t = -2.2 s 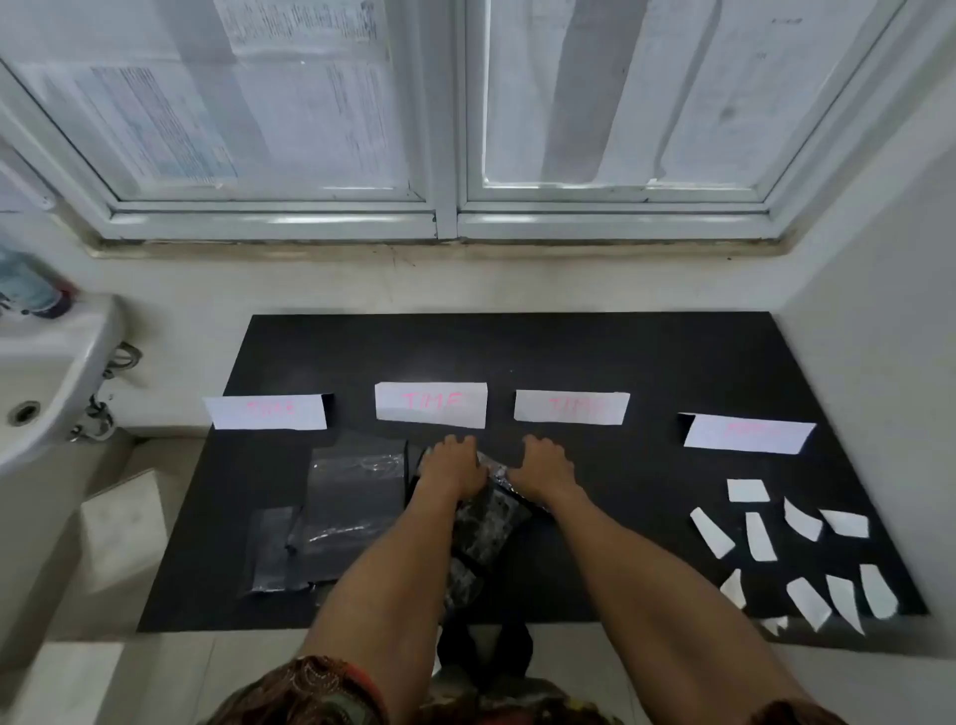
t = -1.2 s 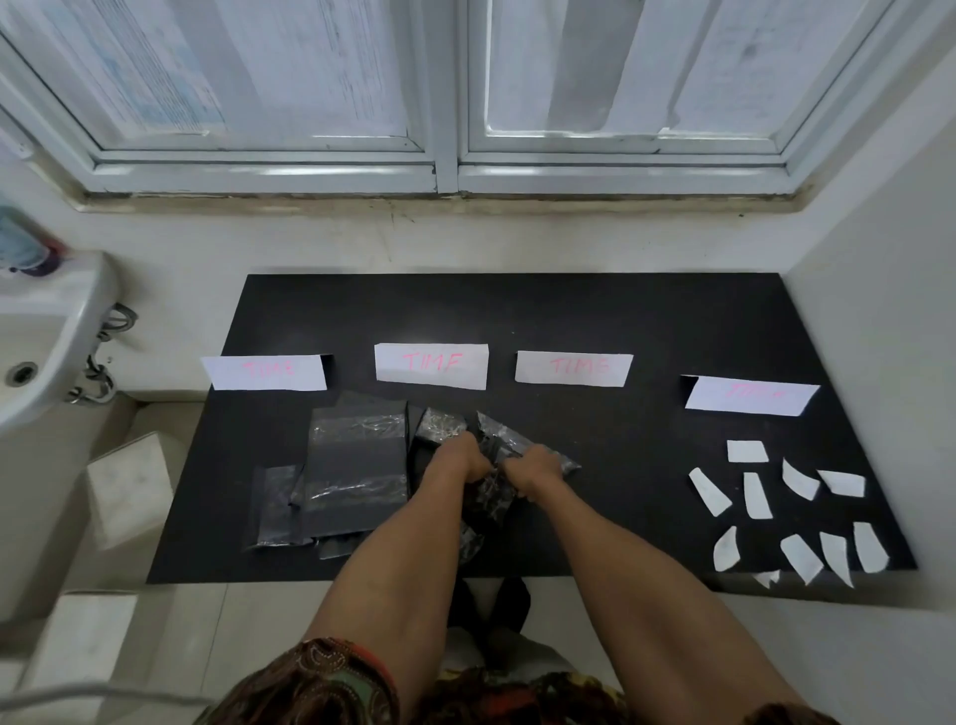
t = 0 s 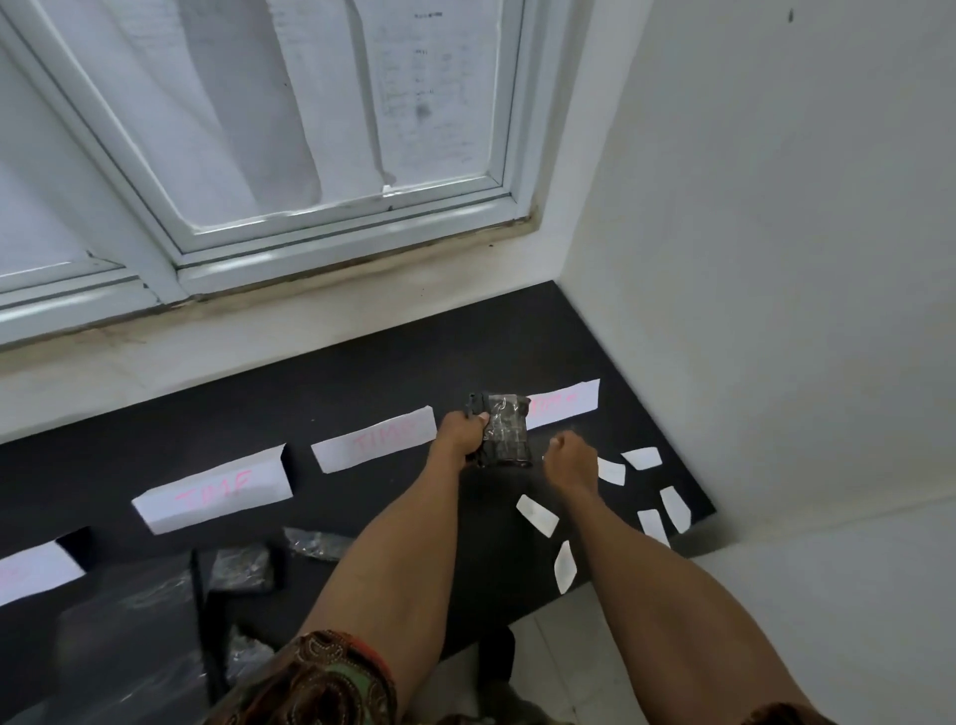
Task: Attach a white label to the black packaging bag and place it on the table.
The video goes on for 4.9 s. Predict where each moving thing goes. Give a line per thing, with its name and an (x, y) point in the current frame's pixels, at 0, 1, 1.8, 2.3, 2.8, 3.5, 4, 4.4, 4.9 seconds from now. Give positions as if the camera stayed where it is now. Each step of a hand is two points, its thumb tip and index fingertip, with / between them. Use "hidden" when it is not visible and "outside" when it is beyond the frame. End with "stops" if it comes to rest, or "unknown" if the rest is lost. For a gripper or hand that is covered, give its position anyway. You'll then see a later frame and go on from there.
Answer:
small square black package: (500, 429) (471, 404) (385, 395) (368, 413) (334, 409) (340, 404) (342, 434) (419, 510) (409, 478)
white label: (538, 516) (515, 381) (390, 386) (378, 402) (338, 394) (344, 394) (344, 421) (416, 499) (414, 470)
left hand: (487, 418)/(490, 425) (455, 396)/(457, 398) (362, 387)/(372, 385) (343, 412)/(357, 410) (319, 376)/(321, 403) (322, 457)/(329, 403) (324, 473)/(330, 449) (322, 501)/(323, 485) (310, 501)/(309, 486)
right hand: (560, 441)/(555, 450) (533, 393)/(535, 381) (391, 401)/(408, 376) (369, 375)/(405, 383) (320, 430)/(360, 387) (327, 380)/(363, 382) (344, 448)/(358, 421) (424, 513)/(428, 483) (408, 492)/(414, 459)

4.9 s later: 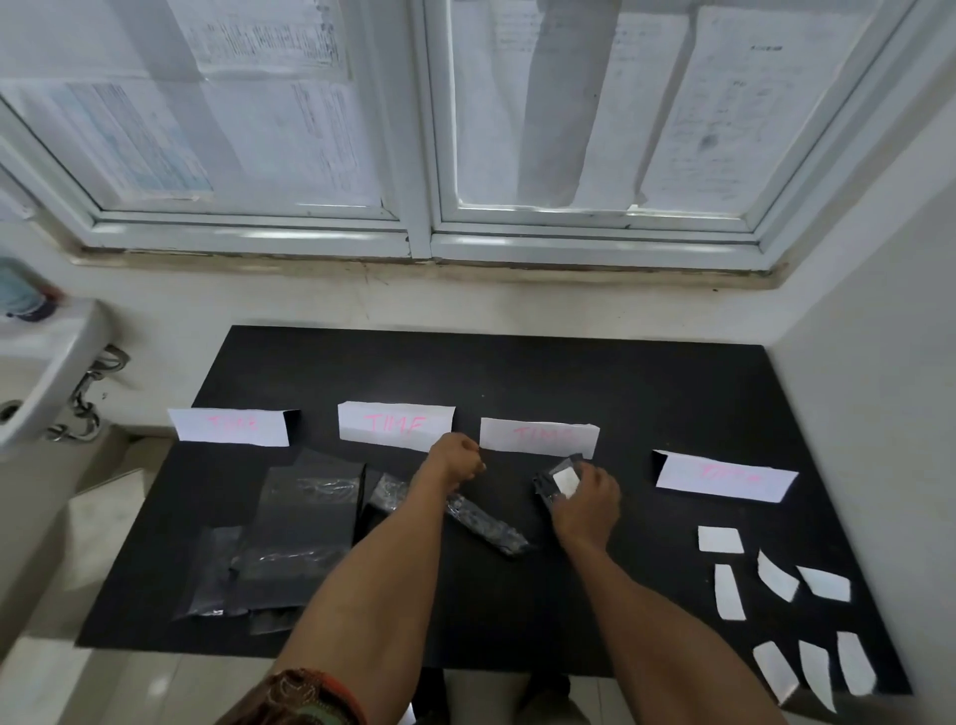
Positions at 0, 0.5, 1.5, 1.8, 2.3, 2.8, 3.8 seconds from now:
long narrow black package: (482, 522) (466, 517) (726, 522) (732, 518) (746, 488) (713, 472) (645, 445)
white label: (777, 577) (777, 577) (777, 577) (768, 565) (783, 475) (692, 446) (640, 418)
left hand: (480, 467)/(479, 454) (451, 462)/(452, 446) (710, 501)/(700, 487) (713, 502)/(701, 490) (718, 475)/(722, 466) (691, 451)/(699, 456) (637, 417)/(639, 423)
right hand: (561, 498)/(575, 471) (486, 551)/(493, 517) (768, 602)/(766, 597) (773, 567)/(786, 572) (797, 490)/(791, 493) (720, 484)/(713, 468) (645, 510)/(648, 458)

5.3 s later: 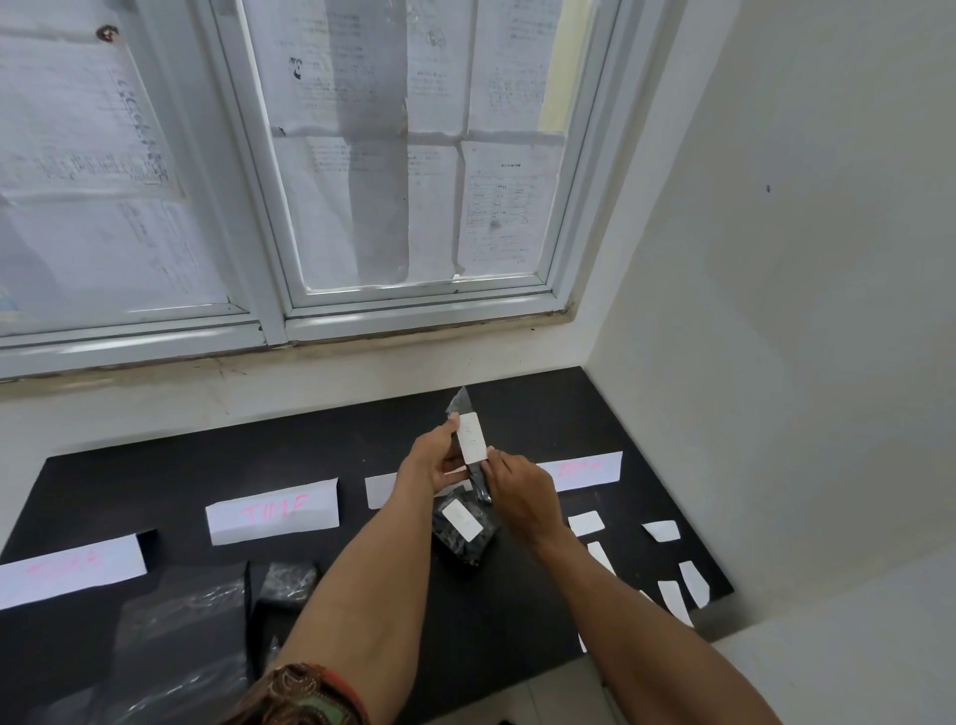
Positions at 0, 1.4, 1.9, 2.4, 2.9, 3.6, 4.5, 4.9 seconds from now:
long narrow black package: (471, 445) (451, 515) (461, 519) stops
small box-shaped black package: hidden (263, 573) (263, 573) (236, 582) (275, 546) (551, 498) (580, 479) (571, 479)
white label: (471, 438) (450, 515) stops
left hand: (460, 421)/(470, 436) (342, 509)/(342, 515) (258, 531)/(265, 539) (202, 580)/(210, 571) (266, 555)/(263, 544) (537, 501)/(526, 500) (558, 488)/(546, 487) (552, 490)/(537, 487)
right hand: (482, 484)/(492, 467) (466, 538)/(473, 512) (318, 588)/(311, 529) (283, 607)/(263, 560) (314, 574)/(300, 515) (557, 535)/(569, 477) (626, 567)/(626, 557) (627, 565)/(628, 557)

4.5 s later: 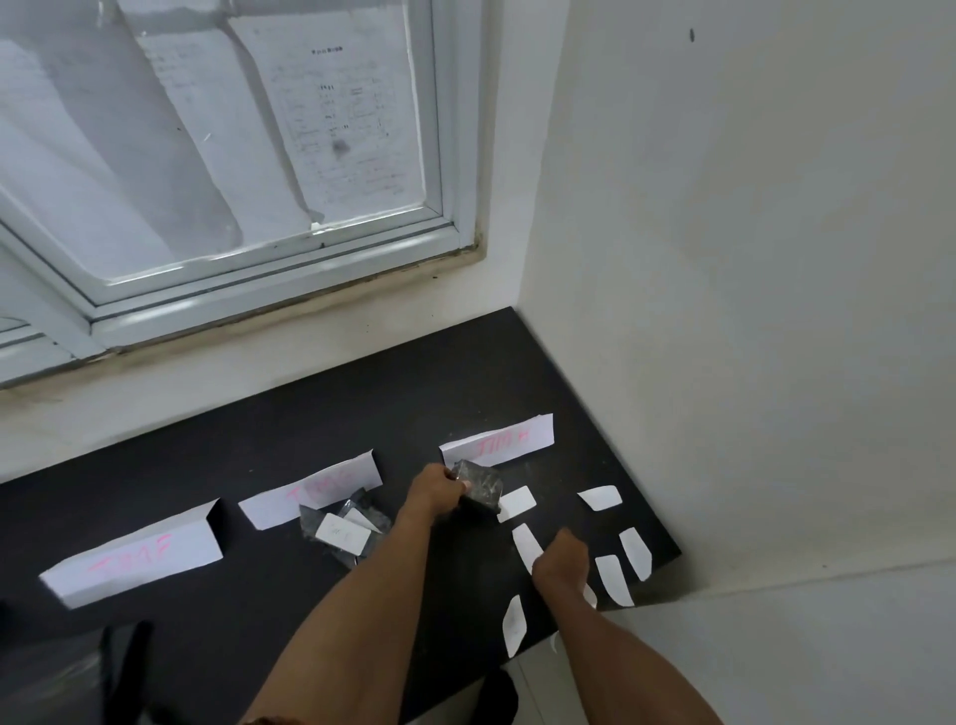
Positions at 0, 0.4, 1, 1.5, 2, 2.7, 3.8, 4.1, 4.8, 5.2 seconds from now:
small box-shaped black package: (476, 484) (464, 488) (447, 484) (407, 470) (349, 483) (303, 471) (296, 488) (329, 526) (334, 522) (325, 534)
white label: (527, 546) (527, 546) (508, 466) (421, 456) (371, 456) (319, 447) (307, 470) (339, 508) (344, 509) (333, 523)
left hand: (464, 485)/(454, 481) (455, 491)/(442, 485) (435, 494)/(435, 479) (388, 485)/(401, 447) (338, 473)/(345, 455) (278, 453)/(295, 455) (267, 499)/(281, 475) (264, 552)/(281, 509) (207, 553)/(213, 544) (194, 564)/(205, 549)
right hand: (552, 560)/(554, 545) (553, 558)/(557, 545) (525, 465)/(513, 461) (458, 460)/(434, 464) (400, 450)/(375, 456) (328, 443)/(344, 443) (322, 494)/(319, 465) (350, 538)/(353, 509) (329, 539)/(342, 510) (322, 572)/(344, 521)

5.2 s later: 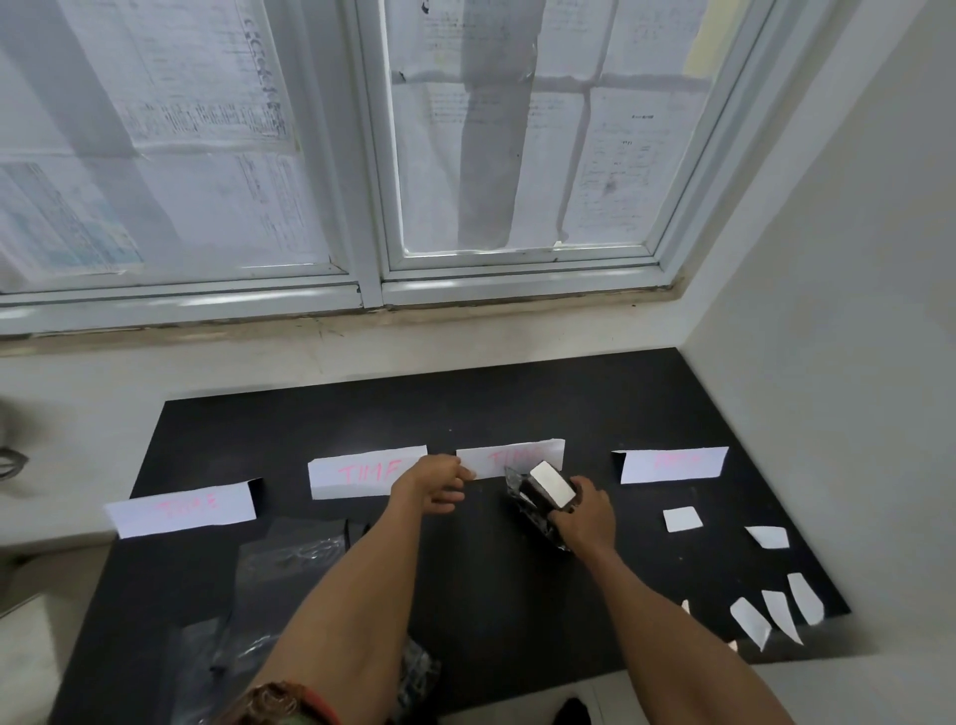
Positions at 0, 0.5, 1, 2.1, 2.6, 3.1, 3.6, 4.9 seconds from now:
small box-shaped black package: (548, 489) (488, 544) stops
large flat glossy black bag: (281, 590) (281, 590) (281, 590) (320, 547) (503, 462) (664, 469) (678, 470) (687, 459)
white label: (551, 483) (491, 539) stops
white label: (683, 624) (683, 624) (683, 624) (683, 624) (683, 624) (683, 624) (683, 624) (707, 453)
left hand: (471, 477)/(467, 471) (435, 492)/(433, 484) (297, 541)/(300, 521) (289, 547)/(275, 510) (472, 482)/(468, 475) (643, 483)/(632, 469) (654, 485)/(633, 468) (669, 485)/(643, 466)
right hand: (552, 516)/(568, 481) (496, 574)/(508, 539) (370, 551)/(387, 526) (342, 516)/(360, 504) (545, 424)/(534, 402) (718, 444)/(719, 435) (739, 596)/(716, 578) (727, 457)/(726, 463)

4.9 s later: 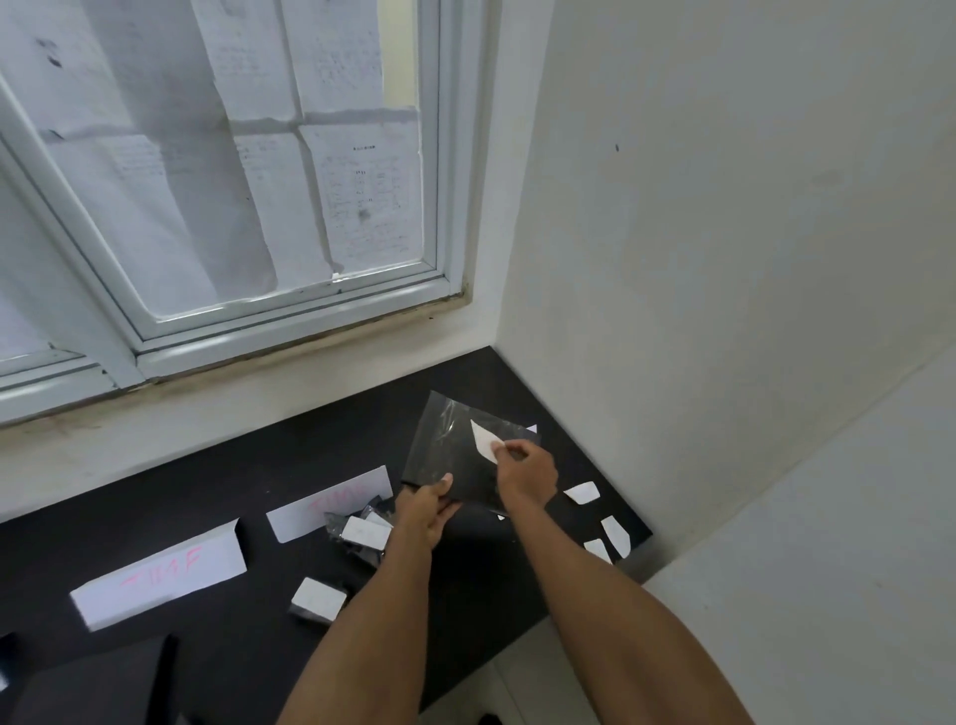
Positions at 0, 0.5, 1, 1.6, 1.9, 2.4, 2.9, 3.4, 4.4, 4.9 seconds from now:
large flat glossy black bag: (469, 453) (453, 445) (454, 441) (434, 438) (423, 438) (401, 429) (336, 501) (241, 645) (250, 648) (250, 648)
large flat matte black bag: (93, 685) (93, 685) (93, 685) (93, 685) (93, 685) (93, 685) (93, 685) (93, 685) outside (112, 564)
white label: (487, 441) (475, 428) (474, 426) (455, 420) (442, 422) (409, 415) (346, 480) (245, 628) stops
left hand: (454, 483)/(437, 471) (434, 482)/(429, 469) (424, 478)/(419, 464) (402, 477)/(395, 460) (393, 481)/(385, 463) (361, 471)/(355, 453) (274, 536)/(280, 522) (128, 682)/(138, 685) outside (31, 611)/(44, 590)
right hand: (495, 442)/(498, 447) (478, 433)/(491, 435) (490, 415)/(548, 409) (446, 419)/(526, 406) (405, 421)/(499, 390) (421, 412)/(484, 390) (384, 481)/(394, 482) (305, 665)/(285, 653) (284, 633)/(306, 628) (302, 555)/(308, 587)

